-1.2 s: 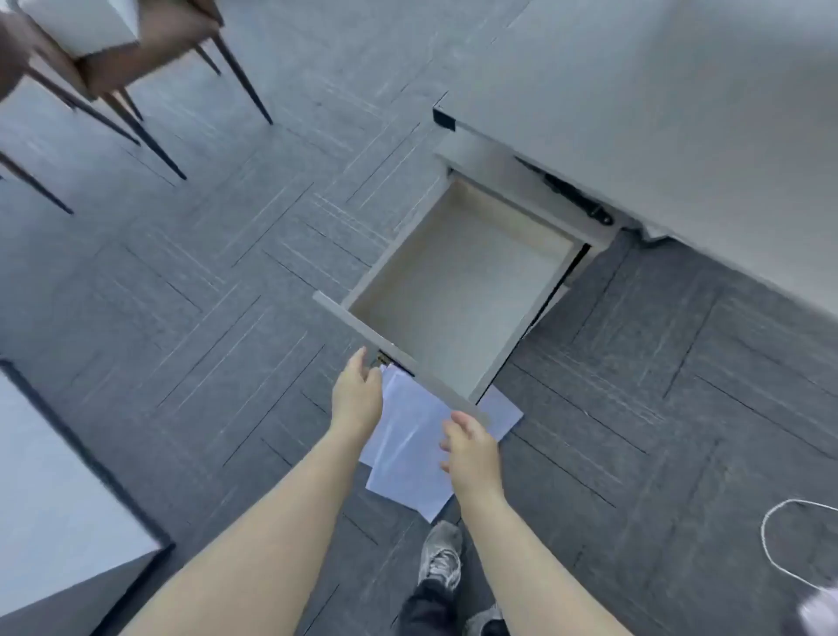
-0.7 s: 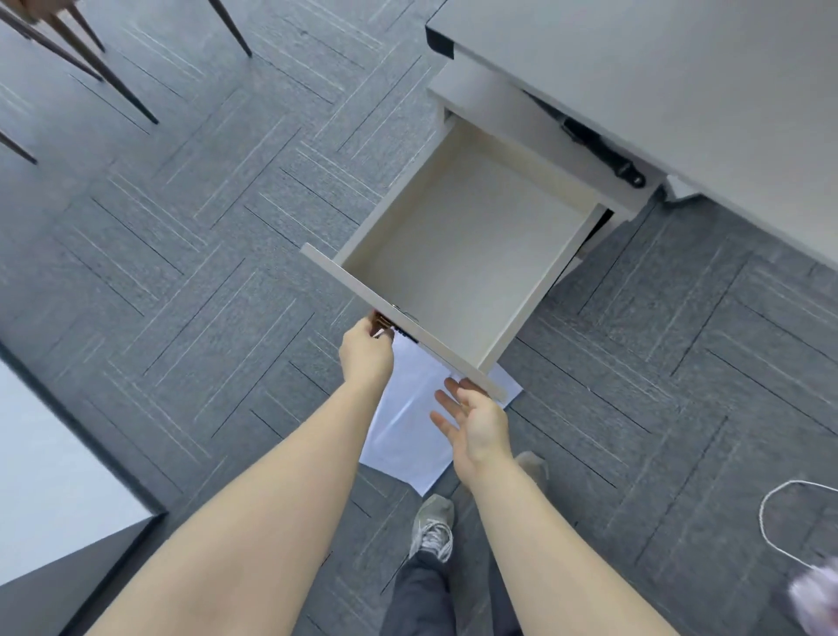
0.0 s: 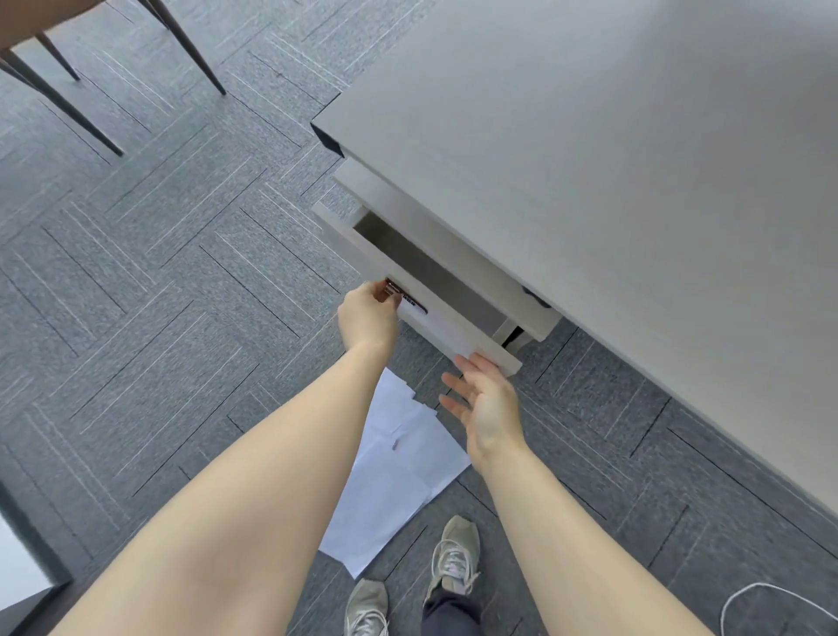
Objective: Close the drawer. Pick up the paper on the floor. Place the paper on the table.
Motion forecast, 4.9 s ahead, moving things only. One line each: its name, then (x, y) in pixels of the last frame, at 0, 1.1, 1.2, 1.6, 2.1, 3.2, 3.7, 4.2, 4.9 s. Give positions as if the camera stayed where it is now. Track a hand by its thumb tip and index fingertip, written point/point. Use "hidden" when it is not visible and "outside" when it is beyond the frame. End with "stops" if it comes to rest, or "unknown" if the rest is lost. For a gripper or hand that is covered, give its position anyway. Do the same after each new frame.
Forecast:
light gray cabinet drawer: (422, 286) (437, 270) (425, 272) (425, 272) (425, 272) (425, 272) (425, 272) (425, 272) hidden
stack of white paper sheets: (386, 469) (386, 469) (386, 469) (386, 469) (386, 469) (354, 447) (268, 295) hidden outside
left hand: (396, 293)/(391, 284) (422, 264)/(422, 278) (422, 272)/(415, 282) (271, 426)/(277, 421) (304, 425)/(300, 415) (312, 451)/(318, 440) (99, 373)/(106, 357) unknown
right hand: (467, 367)/(469, 350) (483, 340)/(491, 324) (477, 344)/(493, 323) (377, 454)/(396, 435) (389, 510)/(406, 514) (362, 471)/(371, 463) (228, 432)/(226, 402) unknown

